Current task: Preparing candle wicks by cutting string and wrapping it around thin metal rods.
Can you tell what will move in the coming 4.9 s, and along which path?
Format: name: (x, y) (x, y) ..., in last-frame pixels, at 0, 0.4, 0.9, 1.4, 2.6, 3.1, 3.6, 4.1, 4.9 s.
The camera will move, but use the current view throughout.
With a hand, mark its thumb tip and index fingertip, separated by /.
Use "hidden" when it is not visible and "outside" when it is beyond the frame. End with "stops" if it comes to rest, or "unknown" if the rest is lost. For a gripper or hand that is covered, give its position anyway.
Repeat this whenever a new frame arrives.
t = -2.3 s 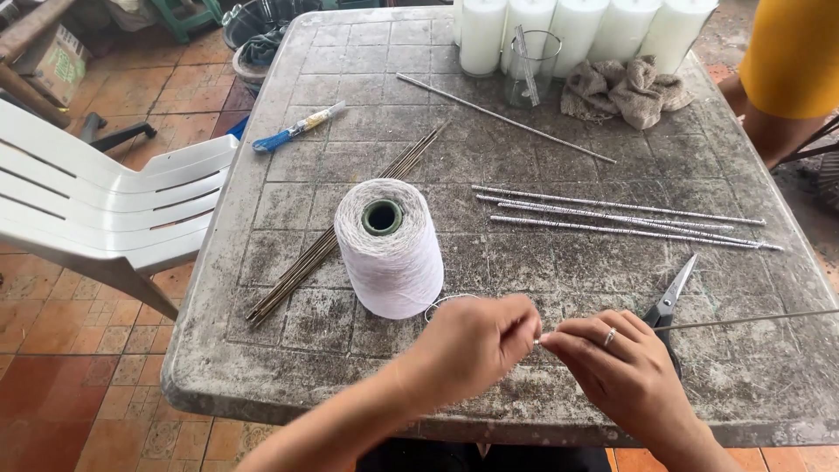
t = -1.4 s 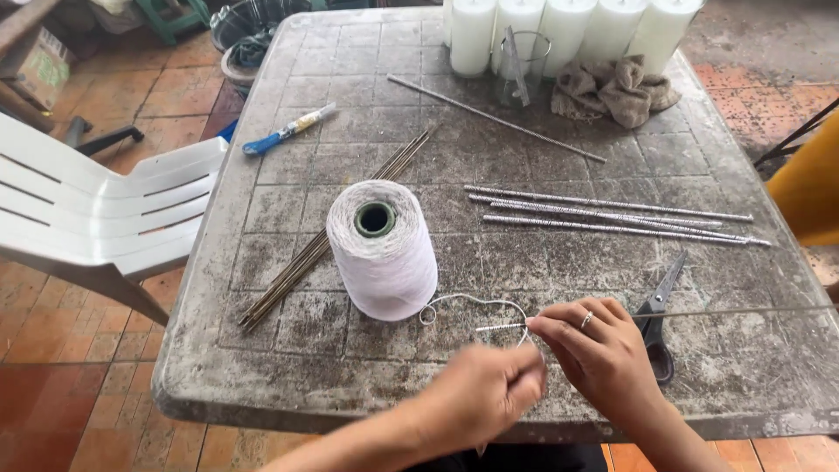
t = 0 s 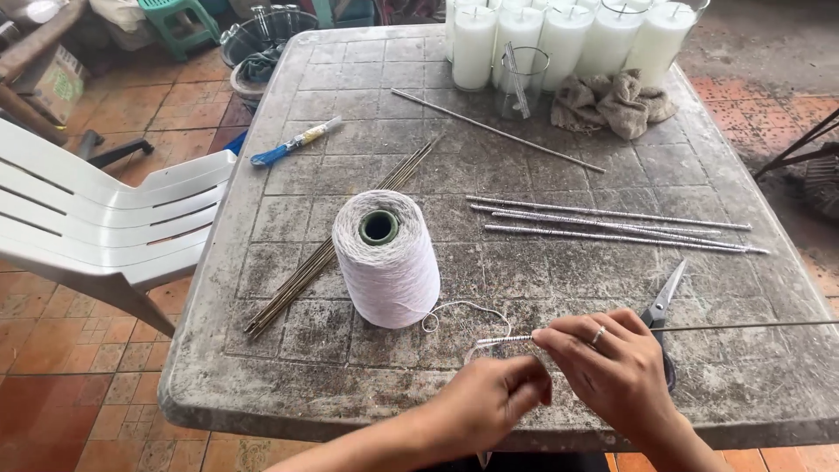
thin metal rod partly wrapped in string: (662, 329) (664, 330) (661, 335) (657, 345) (650, 342) (652, 340) (660, 347) (665, 346) (767, 278)
strand of white string: (472, 305) (441, 329) (434, 332) (447, 391) (442, 351) (441, 349) (443, 350) (447, 352) (528, 324)
left hand: (544, 388)/(544, 402) (531, 361)/(532, 377) (532, 359)/(534, 368) (519, 326)/(520, 343) (551, 401)/(547, 416) (551, 402)/(547, 415) (552, 400)/(545, 416) (549, 391)/(549, 412) (408, 389)/(413, 350)
right hand: (551, 340)/(538, 339) (558, 351)/(543, 340) (555, 356)/(542, 349) (545, 365)/(533, 356) (555, 366)/(537, 347) (556, 362)/(536, 346) (565, 360)/(548, 346) (565, 353)/(548, 344) (698, 259)/(711, 277)

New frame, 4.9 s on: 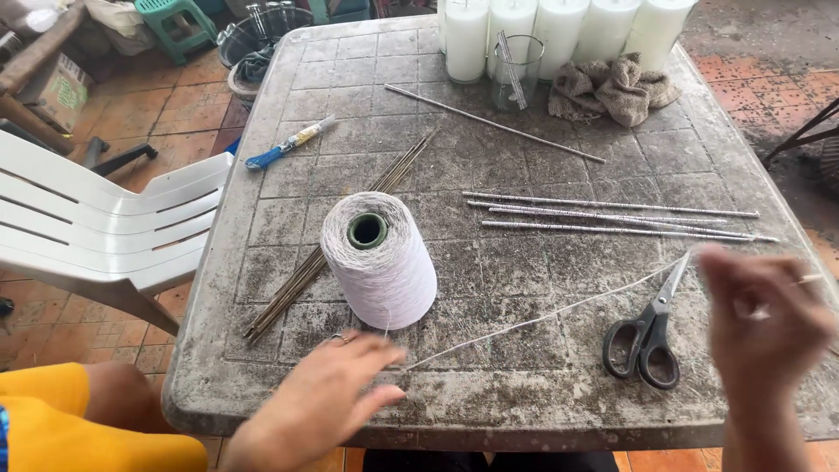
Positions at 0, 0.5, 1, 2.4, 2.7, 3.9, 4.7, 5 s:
thin metal rod partly wrapped in string: (773, 273) (668, 346) (638, 326) (657, 324) (642, 336) (673, 346) (672, 335) (662, 354)
strand of white string: (524, 324) (397, 362) (382, 366) (398, 360) (394, 361) (532, 340) (398, 372) (533, 340)
left hand: (403, 393)/(409, 352) (531, 333)/(532, 285) (512, 331)/(520, 326) (514, 326)/(514, 325) (507, 324)/(517, 320) (528, 334)/(537, 338) (554, 370)/(554, 390) (530, 331)/(530, 349)
right hand: (701, 254)/(715, 272) (555, 330)/(546, 317) (532, 329)/(515, 318) (550, 334)/(554, 298) (534, 327)/(526, 314) (549, 368)/(550, 359) (551, 348)/(545, 341) (554, 368)/(548, 360)

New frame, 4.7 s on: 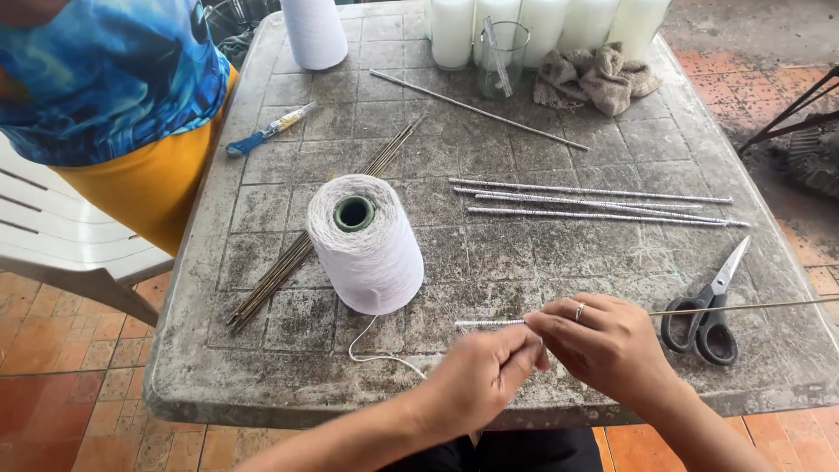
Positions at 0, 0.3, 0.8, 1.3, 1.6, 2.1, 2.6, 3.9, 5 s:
thin metal rod partly wrapped in string: (653, 313) (644, 332) (638, 309) (638, 317) (643, 303) (637, 317) (626, 326) (635, 292) (615, 318)
strand of white string: (387, 358) (520, 323) (398, 360) (425, 363) (411, 359) (378, 339) (510, 313) (360, 342) (507, 307)
left hand: (540, 351)/(540, 371) (517, 314)/(517, 332) (538, 386)/(536, 400) (501, 273)/(506, 276) (543, 389)/(535, 393) (529, 352)/(524, 362) (501, 286)/(505, 297) (496, 360)/(512, 370) (507, 274)/(509, 281)
right hand: (538, 330)/(532, 323) (540, 349)/(534, 341) (531, 315)/(534, 311) (526, 342)/(526, 336) (531, 320)/(532, 319) (542, 338)/(533, 329) (536, 356)/(520, 346) (555, 324)/(547, 312) (529, 346)/(507, 340)

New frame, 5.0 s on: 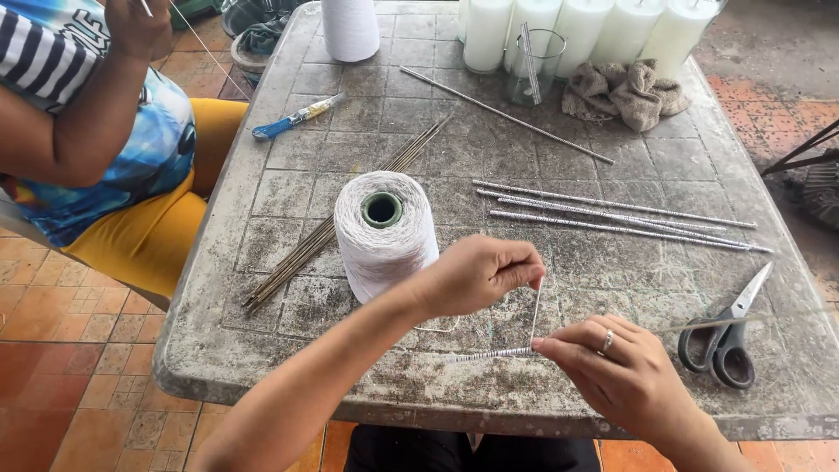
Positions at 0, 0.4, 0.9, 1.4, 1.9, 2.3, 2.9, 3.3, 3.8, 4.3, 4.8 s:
thin metal rod partly wrapped in string: (653, 332) (650, 315) (658, 317) (639, 324) (637, 323) (639, 322) (673, 307) (652, 321) (659, 318) (644, 310) (637, 309)
strand of white string: (536, 312) (418, 320) (443, 316) (522, 316) (444, 338) (387, 354) (475, 355) (402, 353) (529, 307) (465, 321) (400, 336)
left hand: (538, 279)/(539, 287) (550, 359)/(538, 364) (536, 342)/(536, 355) (513, 283)/(520, 292) (519, 311)/(497, 335) (530, 361)/(528, 381) (440, 386)/(472, 302) (537, 338)/(537, 341) (526, 289)/(524, 292) (522, 290)/(516, 306) (539, 346)/(516, 357)
right hand: (560, 352)/(539, 345) (557, 329)/(547, 326) (553, 333)/(547, 328) (535, 355)/(531, 347) (532, 348)/(526, 342) (547, 353)/(535, 344) (593, 318)/(578, 306) (544, 311)/(539, 303) (548, 337)/(539, 332) (538, 331)/(528, 321) (536, 331)/(536, 331)

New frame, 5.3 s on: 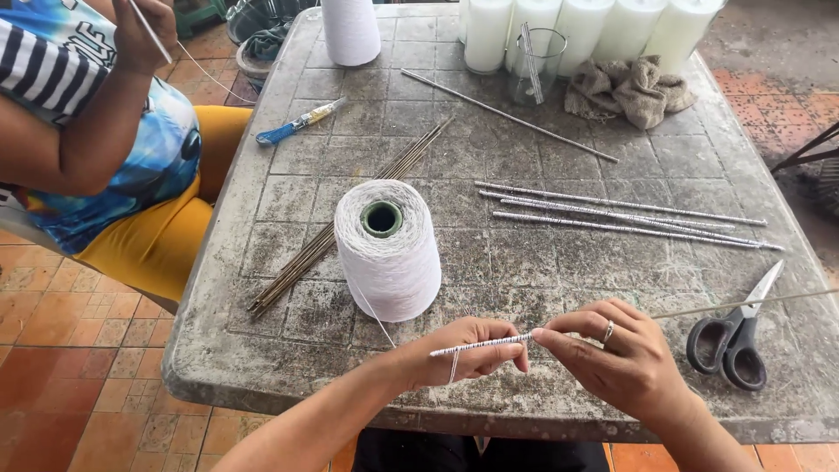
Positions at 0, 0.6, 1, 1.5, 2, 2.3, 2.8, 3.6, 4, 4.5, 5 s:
thin metal rod partly wrapped in string: (645, 319) (682, 305) (667, 304) (645, 322) (637, 304) (627, 303) (622, 304) (631, 294) (658, 280) (630, 305) (727, 289)
strand of white string: (387, 334) (479, 316) (485, 279) (413, 356) (516, 307) (514, 326) (509, 318) (382, 338) (483, 342) (466, 306) (519, 312)
left hand: (523, 350)/(522, 372) (439, 378)/(446, 354) (407, 271)/(416, 302) (528, 337)/(539, 347) (513, 297)/(507, 320) (506, 319)/(510, 339) (498, 292)/(498, 304) (503, 333)/(510, 343) (457, 384)/(478, 327) (539, 344)/(534, 335) (416, 403)/(428, 372)
right hand: (549, 343)/(536, 335) (592, 308)/(584, 300) (576, 322)/(564, 313) (546, 314)/(532, 296) (540, 329)/(520, 319) (541, 342)/(529, 336) (534, 344)/(522, 341) (536, 334)/(529, 330) (575, 329)/(559, 322) (535, 315)/(521, 297) (635, 270)/(634, 250)

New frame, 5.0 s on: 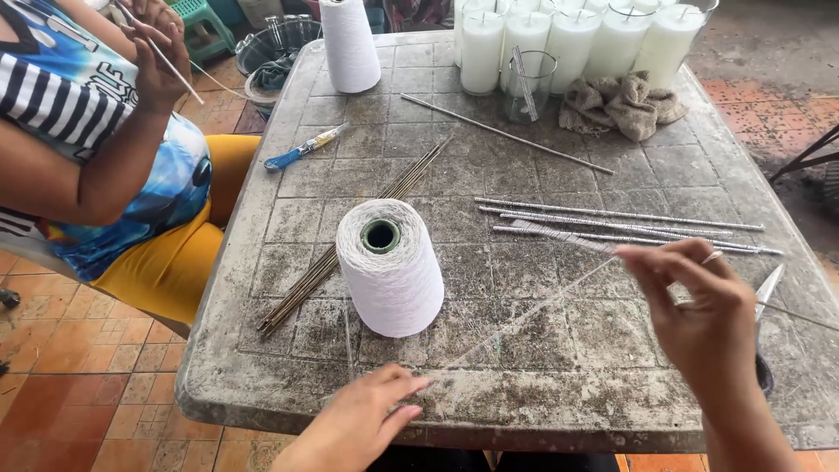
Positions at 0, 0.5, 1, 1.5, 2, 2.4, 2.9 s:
thin metal rod partly wrapped in string: (714, 288) (645, 320) (621, 325) (657, 296) (628, 318) (617, 327) (625, 320)
strand of white string: (518, 319) (418, 356) (512, 335) (491, 346) (410, 354) (513, 334) (410, 350)
left hand: (420, 410)/(432, 379) (525, 347)/(538, 347) (514, 324)/(510, 332) (434, 376)/(433, 377) (535, 350)/(534, 344) (515, 333)/(519, 330) (529, 377)/(537, 392)
right hand: (626, 273)/(624, 254) (547, 312)/(536, 298) (524, 359)/(517, 352) (581, 344)/(568, 332) (530, 323)/(526, 313) (527, 356)/(519, 351) (527, 328)/(522, 321)

